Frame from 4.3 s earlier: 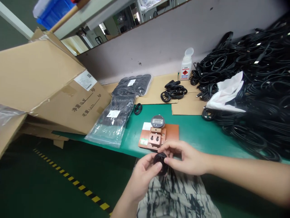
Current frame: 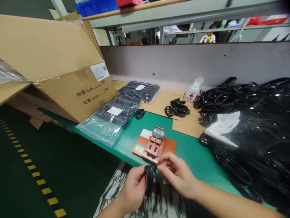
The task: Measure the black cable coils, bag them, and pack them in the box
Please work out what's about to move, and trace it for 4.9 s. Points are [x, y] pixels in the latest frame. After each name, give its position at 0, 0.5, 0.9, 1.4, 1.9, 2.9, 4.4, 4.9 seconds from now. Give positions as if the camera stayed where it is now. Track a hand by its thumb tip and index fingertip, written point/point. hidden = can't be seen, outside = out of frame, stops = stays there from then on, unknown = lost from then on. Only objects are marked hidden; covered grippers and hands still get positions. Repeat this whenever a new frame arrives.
black cable coil: [149, 179] [141, 166] [141, 166] [143, 165] stops
left hand: [151, 172]/[151, 185] [146, 160]/[146, 174] [147, 161]/[147, 174] [148, 159]/[148, 172] stops

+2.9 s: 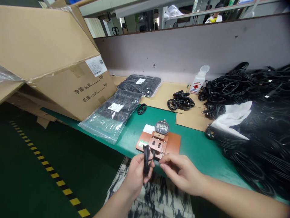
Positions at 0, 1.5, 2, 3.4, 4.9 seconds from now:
black cable coil: [146, 160] [146, 160] [146, 160] [156, 187] [151, 186]
left hand: [153, 154]/[153, 166] [152, 154]/[152, 166] [152, 154]/[152, 166] [159, 174]/[163, 201] [150, 165]/[159, 174]
right hand: [164, 166]/[161, 168] [163, 167]/[161, 168] [164, 167]/[161, 168] [172, 205]/[165, 187] [165, 187]/[154, 172]

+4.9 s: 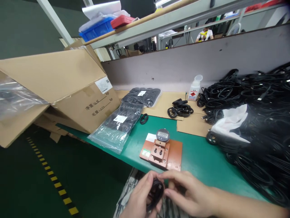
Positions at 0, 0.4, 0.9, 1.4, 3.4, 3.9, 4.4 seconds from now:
black cable coil: [155, 193] [138, 178] [134, 175] [143, 116] stops
black cable coil: [172, 112] [172, 112] [172, 112] [172, 112] [174, 109] [151, 111] [140, 156]
left hand: [153, 172]/[163, 182] [137, 159]/[148, 160] [134, 156]/[140, 165] [146, 116]/[143, 110] [178, 115]/[173, 105] [148, 103]/[154, 104] [134, 137]/[142, 139]
right hand: [168, 193]/[157, 178] [167, 188]/[163, 191] [167, 188]/[162, 193] [168, 187]/[162, 191] unknown

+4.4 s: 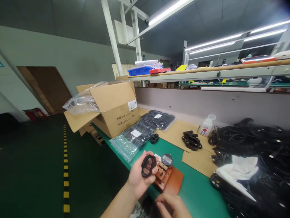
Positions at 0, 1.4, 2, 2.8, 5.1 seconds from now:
black cable coil: [148, 166] [132, 185] [123, 176] [120, 187] [134, 208]
left hand: [147, 151]/[152, 154] [132, 172]/[140, 175] [127, 164]/[130, 170] [124, 173]/[125, 184] [137, 195]/[139, 206]

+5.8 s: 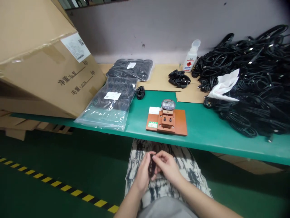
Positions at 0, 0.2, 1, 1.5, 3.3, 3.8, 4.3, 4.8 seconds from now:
black cable coil: [151, 166] [155, 165] [156, 149] [158, 136] [158, 131] stops
left hand: [150, 154]/[154, 154] [156, 165]/[157, 155] [163, 148]/[158, 138] [165, 133]/[161, 128] [167, 128]/[159, 123] [168, 126]/[156, 122] stops
right hand: [153, 156]/[155, 161] [156, 154]/[159, 158] [168, 149]/[162, 147] [170, 137]/[164, 136] [171, 131]/[167, 129] stops

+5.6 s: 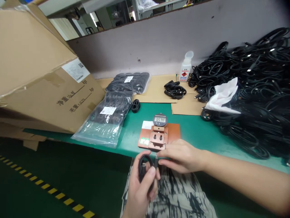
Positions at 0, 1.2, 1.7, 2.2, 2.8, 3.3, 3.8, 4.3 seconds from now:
black cable coil: [146, 170] [156, 176] [156, 171] [158, 160] [158, 169] [159, 170] [156, 166] [156, 160]
left hand: [151, 164]/[149, 154] [150, 156]/[163, 159] [146, 155]/[161, 152] [159, 160]/[163, 151] [166, 168]/[156, 152] [161, 170]/[165, 170] [158, 161]/[161, 176] [156, 155]/[158, 171]
right hand: [163, 163]/[158, 159] [163, 175]/[165, 173] [163, 168]/[156, 165] [164, 174]/[166, 170] [164, 167]/[169, 165] [169, 171]/[166, 166] [166, 164]/[163, 164] [164, 169]/[160, 166]

